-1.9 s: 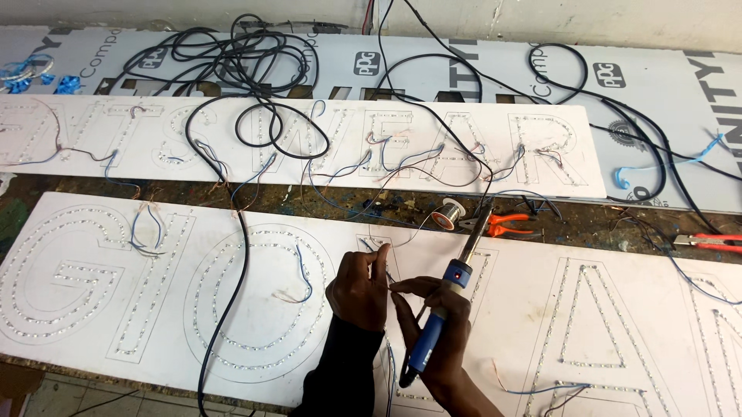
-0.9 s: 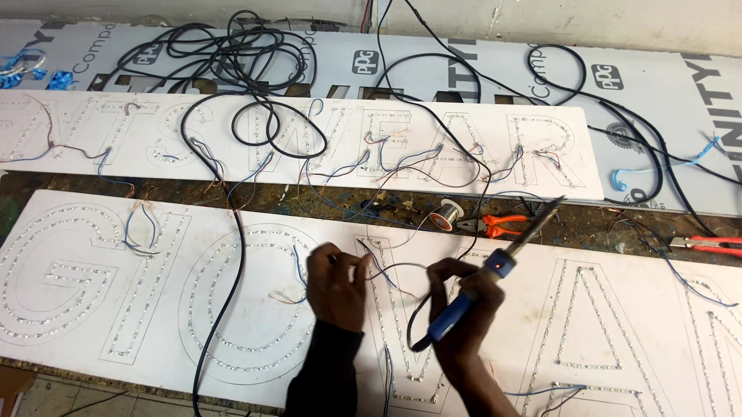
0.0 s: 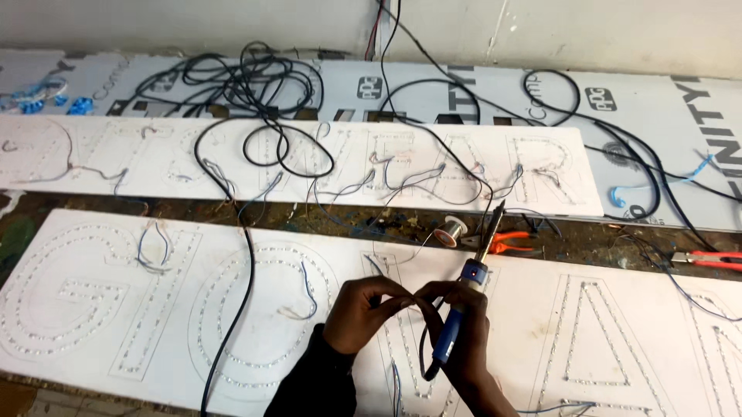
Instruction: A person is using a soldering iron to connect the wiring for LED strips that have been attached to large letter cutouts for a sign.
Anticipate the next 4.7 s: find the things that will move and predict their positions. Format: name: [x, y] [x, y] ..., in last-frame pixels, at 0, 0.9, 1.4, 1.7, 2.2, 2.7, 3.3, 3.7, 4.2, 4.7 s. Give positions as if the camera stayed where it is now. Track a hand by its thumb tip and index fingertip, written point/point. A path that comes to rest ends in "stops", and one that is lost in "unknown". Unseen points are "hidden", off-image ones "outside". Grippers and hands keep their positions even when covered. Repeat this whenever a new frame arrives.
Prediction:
blue soldering iron: [471, 281] [469, 288] [471, 318] [479, 317] [477, 274] [473, 252] [474, 253] [480, 255] [476, 257] [471, 258]
left hand: [412, 301]/[414, 300] [346, 286]/[353, 288] [375, 257]/[371, 256] [386, 253]/[378, 255] [385, 243]/[395, 243] [386, 259]/[389, 252] [387, 259]/[391, 257] stops
right hand: [422, 300]/[451, 303] [431, 312]/[457, 309] [453, 351]/[459, 319] [464, 348]/[472, 312] [468, 317]/[476, 269] [491, 260]/[488, 251] [496, 258]/[491, 255] [497, 257]/[497, 265] [494, 259]/[491, 260] [490, 256]/[481, 259]

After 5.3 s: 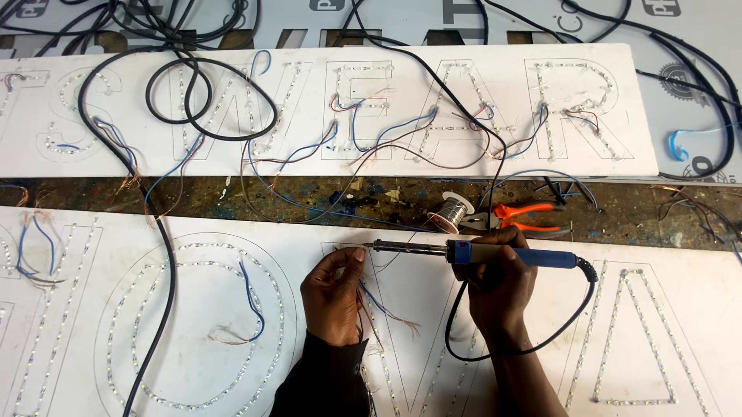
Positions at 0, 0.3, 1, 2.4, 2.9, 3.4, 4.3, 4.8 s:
blue soldering iron: [470, 253] [465, 253] [465, 253] [476, 249] [480, 247] stops
short brown wire: [365, 310] [364, 310] [364, 313] [360, 308] [356, 307] [342, 287] stops
left hand: [360, 253]/[360, 253] [360, 253]/[361, 252] [362, 254]/[362, 256] [353, 254]/[357, 251] [357, 254]/[353, 251] [302, 272]/[263, 245] [286, 249]/[289, 219] [300, 249]/[330, 257]
right hand: [502, 248]/[485, 254] [497, 248]/[482, 255] [501, 248]/[480, 245] [505, 254]/[498, 251] [506, 252]/[500, 250] [506, 250]/[501, 249] [522, 244]/[497, 236] [517, 243]/[494, 234]

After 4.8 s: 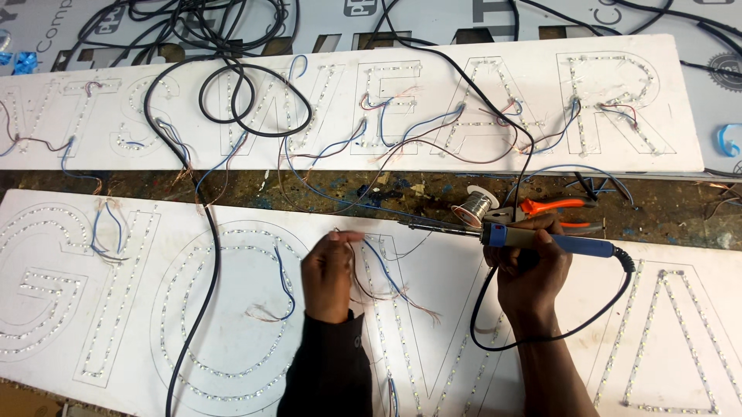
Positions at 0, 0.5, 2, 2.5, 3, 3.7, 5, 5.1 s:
blue soldering iron: [504, 236] [503, 235] [495, 241] stops
short brown wire: [366, 275] hidden [385, 306] stops
left hand: [328, 235]/[356, 243] [357, 246]/[361, 243] [381, 246]/[384, 249] [382, 246]/[384, 248] [384, 247]/[386, 249] [386, 249]/[386, 250] stops
right hand: [540, 233]/[517, 225] [537, 234]/[514, 224] [532, 235]/[509, 230] [531, 236]/[508, 233] stops

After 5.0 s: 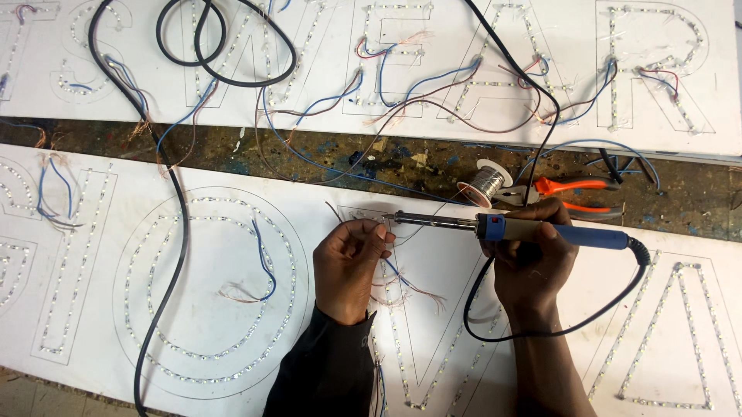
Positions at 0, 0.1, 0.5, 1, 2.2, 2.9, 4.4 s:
short brown wire: [377, 291] [377, 291] [381, 287] [383, 285] [363, 250] [363, 248] [377, 275]
left hand: [385, 229]/[383, 230] [385, 230]/[382, 230] [381, 230]/[376, 229] [375, 231]/[372, 228] [369, 230]/[370, 228] [370, 228]/[373, 227] [369, 224]/[375, 229]

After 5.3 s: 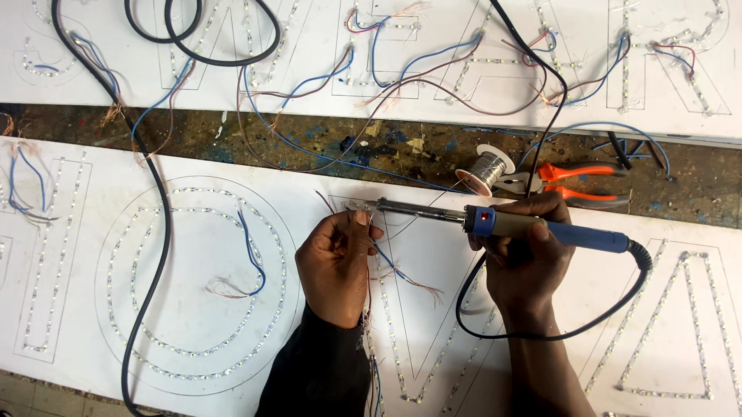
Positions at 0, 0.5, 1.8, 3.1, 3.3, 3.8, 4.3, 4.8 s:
blue soldering iron: [490, 222] [491, 223] [503, 216] [555, 248] [562, 267] [540, 259] [511, 254] [426, 272]
short brown wire: [325, 199] [325, 199] [325, 199] [322, 288] [325, 276] [330, 253] [317, 250] [317, 250]
short brown wire: [371, 272] [372, 271] [370, 271] [275, 353] [273, 343] [298, 345] [323, 384] [310, 284]
left hand: [362, 216]/[370, 223] [362, 217]/[371, 224] [362, 216]/[370, 224] [242, 328]/[251, 316] [238, 294]/[246, 289] [265, 281]/[287, 286] [285, 317]/[316, 314] [308, 280]/[309, 274]
right hand: [539, 227]/[513, 211] [542, 226]/[517, 211] [552, 221]/[527, 204] [537, 272]/[542, 255] [534, 291]/[529, 277] [520, 290]/[509, 280] [489, 295]/[486, 277] [411, 307]/[403, 300]

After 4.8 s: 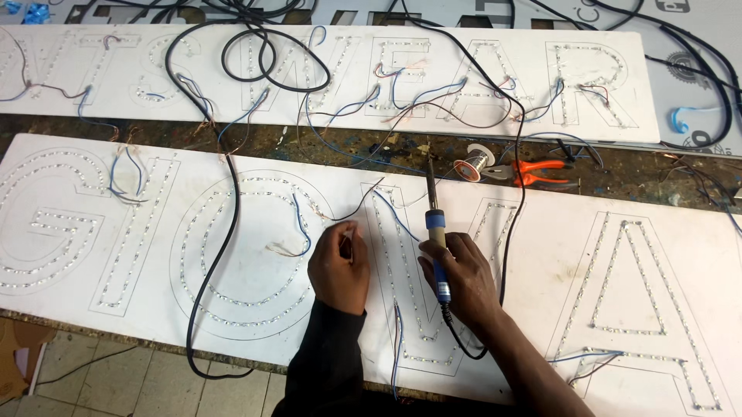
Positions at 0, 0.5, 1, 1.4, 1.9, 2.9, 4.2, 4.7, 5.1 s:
short blue wire: [395, 217] [395, 217] [395, 217] [395, 217] [386, 206] [376, 225] [209, 192] [199, 183] [182, 200]
short brown wire: [355, 211] [363, 197] [355, 198] [347, 194] [350, 206] stops
short brown wire: [351, 234] hidden hidden hidden hidden hidden [203, 214] [199, 204] [156, 222]
left hand: [350, 231]/[351, 227] [364, 205]/[353, 197] [357, 208]/[353, 214] [349, 206]/[346, 205] [401, 221]/[382, 220] [361, 241]/[354, 245] [190, 199]/[192, 199] [208, 201]/[187, 177] [321, 275]/[318, 258]

